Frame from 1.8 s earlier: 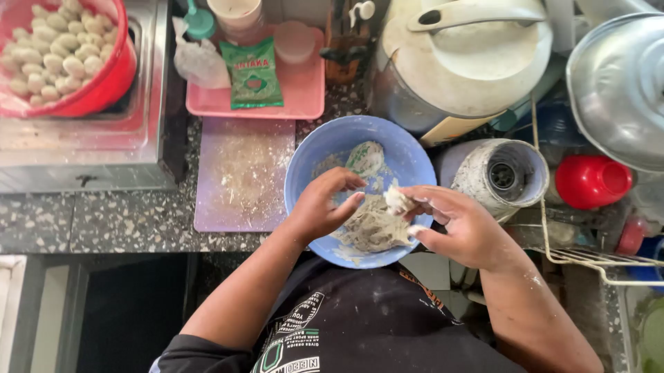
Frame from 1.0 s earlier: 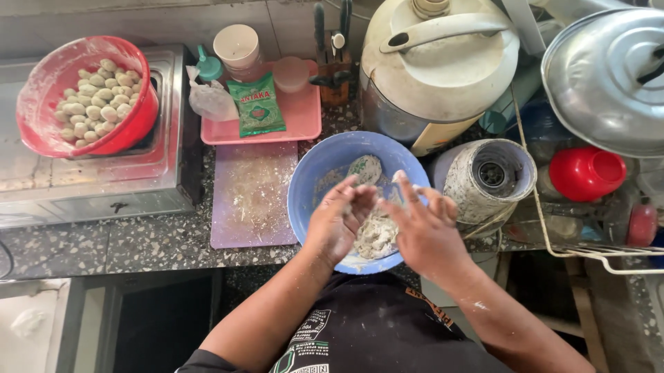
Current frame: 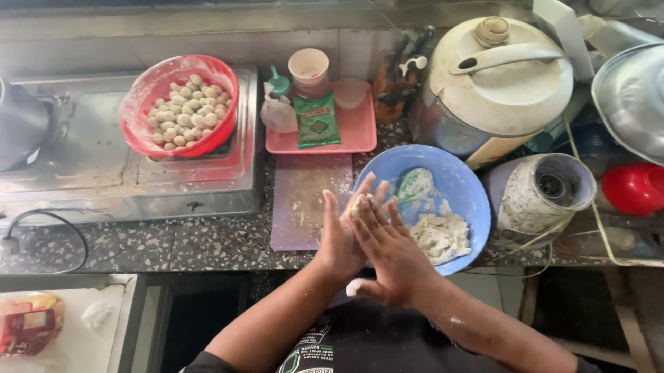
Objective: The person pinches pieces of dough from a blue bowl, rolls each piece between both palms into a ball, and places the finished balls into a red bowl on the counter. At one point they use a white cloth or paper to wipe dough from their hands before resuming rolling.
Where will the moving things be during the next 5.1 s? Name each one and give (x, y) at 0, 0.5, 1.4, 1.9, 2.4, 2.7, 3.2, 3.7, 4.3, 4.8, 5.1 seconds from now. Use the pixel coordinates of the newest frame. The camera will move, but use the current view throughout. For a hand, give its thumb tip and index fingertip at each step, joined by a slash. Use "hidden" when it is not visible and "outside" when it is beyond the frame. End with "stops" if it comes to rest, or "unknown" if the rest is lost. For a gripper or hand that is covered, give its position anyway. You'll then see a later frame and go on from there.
small dough piece: (361, 203) hidden hidden hidden hidden (251, 222) (270, 215) hidden hidden hidden hidden
left hand: (320, 192)/(373, 177) (305, 189)/(329, 172) (246, 177)/(307, 168) (223, 164)/(287, 149) (198, 164)/(269, 146) (213, 169)/(285, 154) (236, 185)/(290, 183) (160, 91)/(151, 62) (268, 237)/(273, 238) (321, 257)/(319, 256) (353, 261)/(352, 260)
right hand: (350, 289)/(357, 209) (287, 296)/(294, 223) (245, 273)/(270, 203) (231, 296)/(245, 219) (246, 276)/(256, 211) (232, 317)/(225, 247) (245, 291)/(251, 236) (354, 270)/(357, 252) (407, 264)/(402, 255) (435, 253)/(438, 223) (450, 268)/(451, 236)

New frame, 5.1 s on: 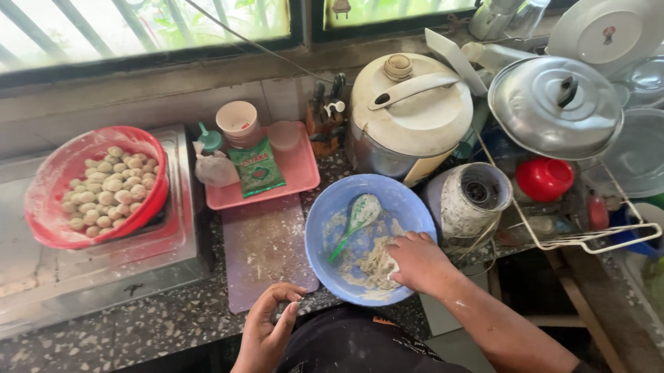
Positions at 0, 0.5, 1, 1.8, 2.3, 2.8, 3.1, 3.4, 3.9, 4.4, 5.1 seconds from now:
small dough piece: hidden hidden hidden (364, 245) (366, 246) (359, 243) hidden hidden hidden hidden (341, 255)
large lump of dough: (379, 262) (377, 264) (376, 267) (363, 261) (360, 245) (365, 255) (368, 262) stops
left hand: (296, 303)/(296, 302) (342, 298)/(342, 293) (352, 292)/(351, 283) (367, 271)/(359, 234) (361, 268)/(356, 248) (368, 248)/(377, 234) (324, 227)/(353, 216) (338, 232)/(374, 224) (308, 220)/(351, 206) (287, 219)/(341, 197) (302, 224)/(353, 196)
right hand: (394, 280)/(389, 249) (397, 286)/(389, 246) (394, 258)/(391, 258) (373, 258)/(371, 257) (375, 253)/(366, 242) (365, 282)/(376, 221) (362, 297)/(356, 240) (359, 282)/(360, 226) (355, 313)/(341, 245) (350, 316)/(341, 246) (367, 330)/(345, 258)

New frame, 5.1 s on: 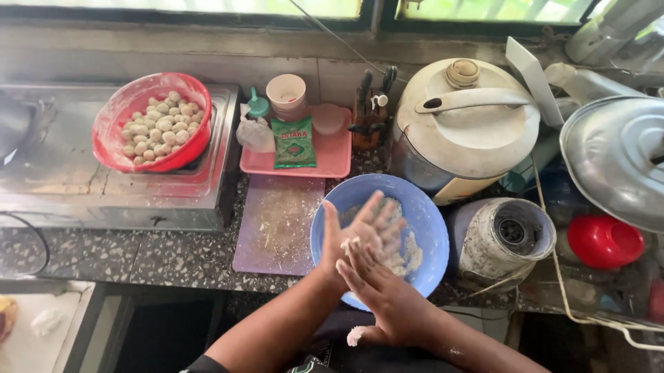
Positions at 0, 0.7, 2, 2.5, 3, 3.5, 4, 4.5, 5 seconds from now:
small dough piece: (349, 246) (368, 218) hidden hidden hidden hidden hidden hidden hidden
large lump of dough: (394, 261) (394, 261) (394, 261) (394, 261) (394, 261) (369, 268) (374, 264) (371, 265) (373, 274)
left hand: (321, 204)/(381, 194) (318, 212)/(367, 200) (59, 50)/(70, 40) (243, 257)/(243, 245) (246, 258)/(249, 250) (278, 275)/(282, 266) (290, 281)/(294, 272) (296, 281)/(300, 273) (290, 277)/(295, 269)
right hand: (349, 324)/(351, 249) (354, 284)/(358, 225) (352, 274)/(357, 248) (362, 291)/(370, 278) (387, 254)/(381, 234) (390, 258)/(390, 241) (387, 253)/(389, 240) (386, 252)/(388, 244) (386, 260)/(387, 249)

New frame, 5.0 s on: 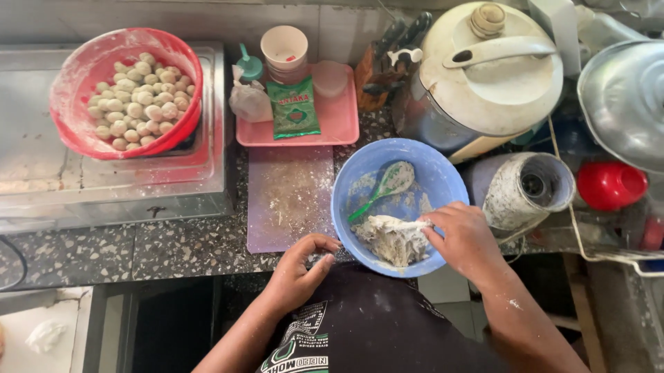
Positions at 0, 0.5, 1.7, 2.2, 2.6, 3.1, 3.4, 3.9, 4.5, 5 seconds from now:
small dough piece: (419, 225) (351, 218) hidden hidden hidden hidden (349, 215) (353, 208) (322, 204) (126, 198)
large lump of dough: (394, 240) hidden (401, 219) stops
left hand: (330, 259)/(333, 249) (335, 206)/(366, 196) (179, 186)/(267, 170) (315, 164)/(387, 180) (344, 157)/(411, 171) (324, 159)/(388, 156) (310, 165)/(376, 154) (290, 176)/(354, 156) (314, 191)/(326, 170) (56, 175)/(118, 135)
right hand: (423, 230)/(422, 219) (366, 260)/(367, 207) (213, 294)/(239, 202) (284, 293)/(326, 215) (313, 301)/(354, 224) (349, 271)/(370, 200) (340, 303)/(344, 222) (350, 282)/(354, 209) (305, 283)/(316, 206) (287, 252)/(312, 192)

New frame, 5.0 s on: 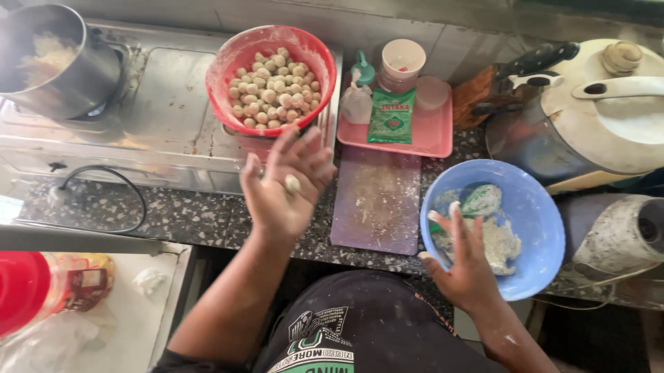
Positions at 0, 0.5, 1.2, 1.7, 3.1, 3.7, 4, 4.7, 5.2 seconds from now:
small dough piece: hidden hidden hidden hidden (526, 243) (490, 269) (470, 258) hidden hidden
large lump of dough: (496, 246) (496, 246) (496, 246) (470, 246) (467, 255) (498, 244) stops
left hand: (248, 154)/(295, 127) (194, 44)/(212, 25) (325, 243)/(328, 242) (391, 267)/(392, 266) (435, 280)/(435, 276) (470, 240)/(502, 239) (464, 218)/(482, 213) (517, 231)/(520, 220) (482, 193)/(530, 185)
right hand: (423, 259)/(458, 206) (449, 283)/(465, 255) (508, 254)/(500, 237) (518, 242)/(508, 218) (529, 245)/(522, 236) (492, 281)/(516, 249) (472, 284)/(482, 240) (507, 312)/(558, 249) (514, 323)/(524, 240)

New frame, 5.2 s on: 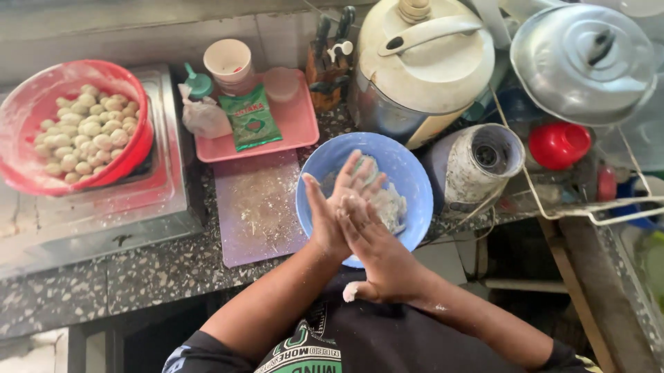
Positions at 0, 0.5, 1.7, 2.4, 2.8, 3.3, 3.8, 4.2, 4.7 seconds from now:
large lump of dough: (388, 208) (388, 208) (388, 208) (388, 208) (388, 208) (355, 219) (359, 215) (356, 217) (361, 220)
left hand: (302, 175)/(355, 151) (298, 183)/(343, 156) (265, 181)/(322, 164) (29, 66)/(11, 35) (46, 177)/(60, 152) (214, 279)/(211, 260) (266, 298)/(259, 279) (292, 286)/(285, 269) (308, 267)/(306, 249)
right hand: (344, 293)/(345, 209) (363, 295)/(354, 213) (292, 313)/(277, 231) (335, 284)/(335, 241) (375, 270)/(366, 257) (358, 222)/(353, 202) (371, 200)/(364, 188) (362, 201)/(358, 187) (374, 202)/(369, 192)

